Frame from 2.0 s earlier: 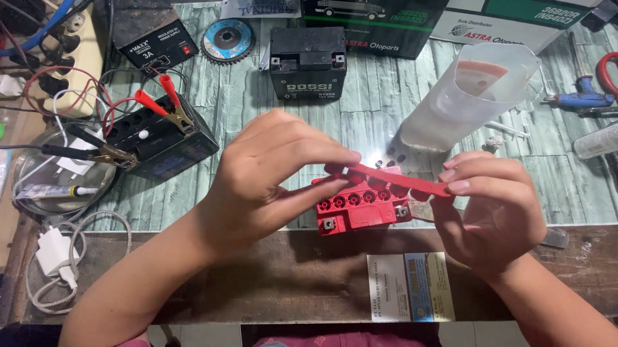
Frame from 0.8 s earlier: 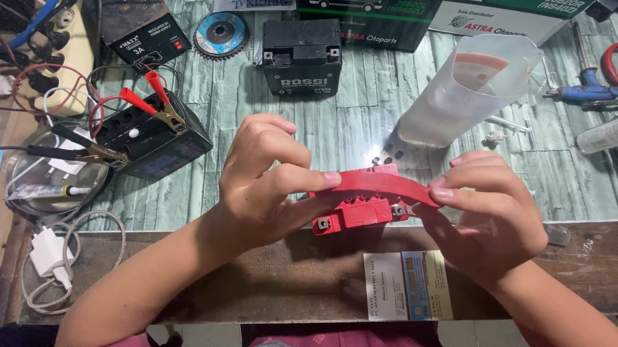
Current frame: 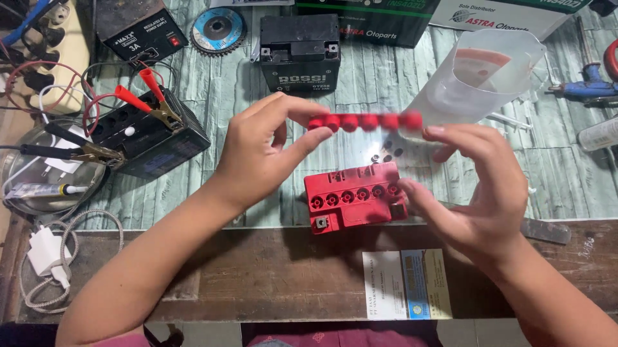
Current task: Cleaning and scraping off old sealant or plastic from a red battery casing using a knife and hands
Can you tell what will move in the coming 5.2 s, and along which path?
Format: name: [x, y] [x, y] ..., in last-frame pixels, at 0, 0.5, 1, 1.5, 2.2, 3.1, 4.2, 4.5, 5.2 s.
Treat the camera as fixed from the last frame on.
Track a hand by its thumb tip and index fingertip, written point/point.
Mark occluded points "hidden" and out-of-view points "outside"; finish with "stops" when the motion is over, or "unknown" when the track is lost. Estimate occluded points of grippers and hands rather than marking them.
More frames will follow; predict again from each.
red battery cap strip: [365, 121] [329, 115] [328, 109] [326, 121] [309, 101] [300, 95] stops
red battery casing: [355, 198] [355, 198] [355, 198] [355, 198] [354, 195] [355, 200] [353, 225] [355, 224] [353, 231]
left hand: [327, 133]/[323, 117] [304, 123]/[311, 104] [303, 120]/[310, 107] [299, 126]/[312, 112] [293, 108]/[293, 102] [325, 261]/[333, 162] [322, 264]/[309, 231] [320, 262]/[309, 227] [318, 277]/[312, 198]
right hand: [400, 181]/[433, 135] [383, 178]/[394, 170] [382, 183]/[385, 176] [375, 187]/[381, 178] [375, 186]/[381, 175] [389, 232]/[380, 164] [375, 268]/[386, 201] [467, 254]/[467, 203] [563, 131]/[561, 126]

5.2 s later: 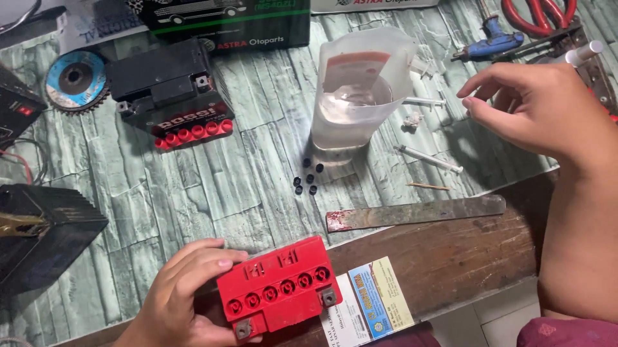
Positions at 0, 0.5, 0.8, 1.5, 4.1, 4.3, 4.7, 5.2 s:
red battery casing: [278, 289] [277, 288] [276, 288] [277, 290] [266, 280] [270, 281] [272, 285] [271, 289]
clear plastic syringe: [428, 159] [428, 159] [425, 124] [426, 92] hidden hidden hidden hidden
clear spray bottle with silver cap: [570, 59] [570, 59] [570, 59] [497, 43] outside stops
left hand: [260, 342]/[224, 265] [248, 343]/[230, 262] [244, 341]/[231, 260] [264, 334]/[231, 262] [230, 305]/[228, 256] [240, 319]/[232, 254] [217, 328]/[233, 257] outside/[231, 260]
right hand: [472, 105]/[469, 100] [447, 140]/[450, 129] [443, 135]/[444, 133] [429, 90]/[436, 88] outside unknown

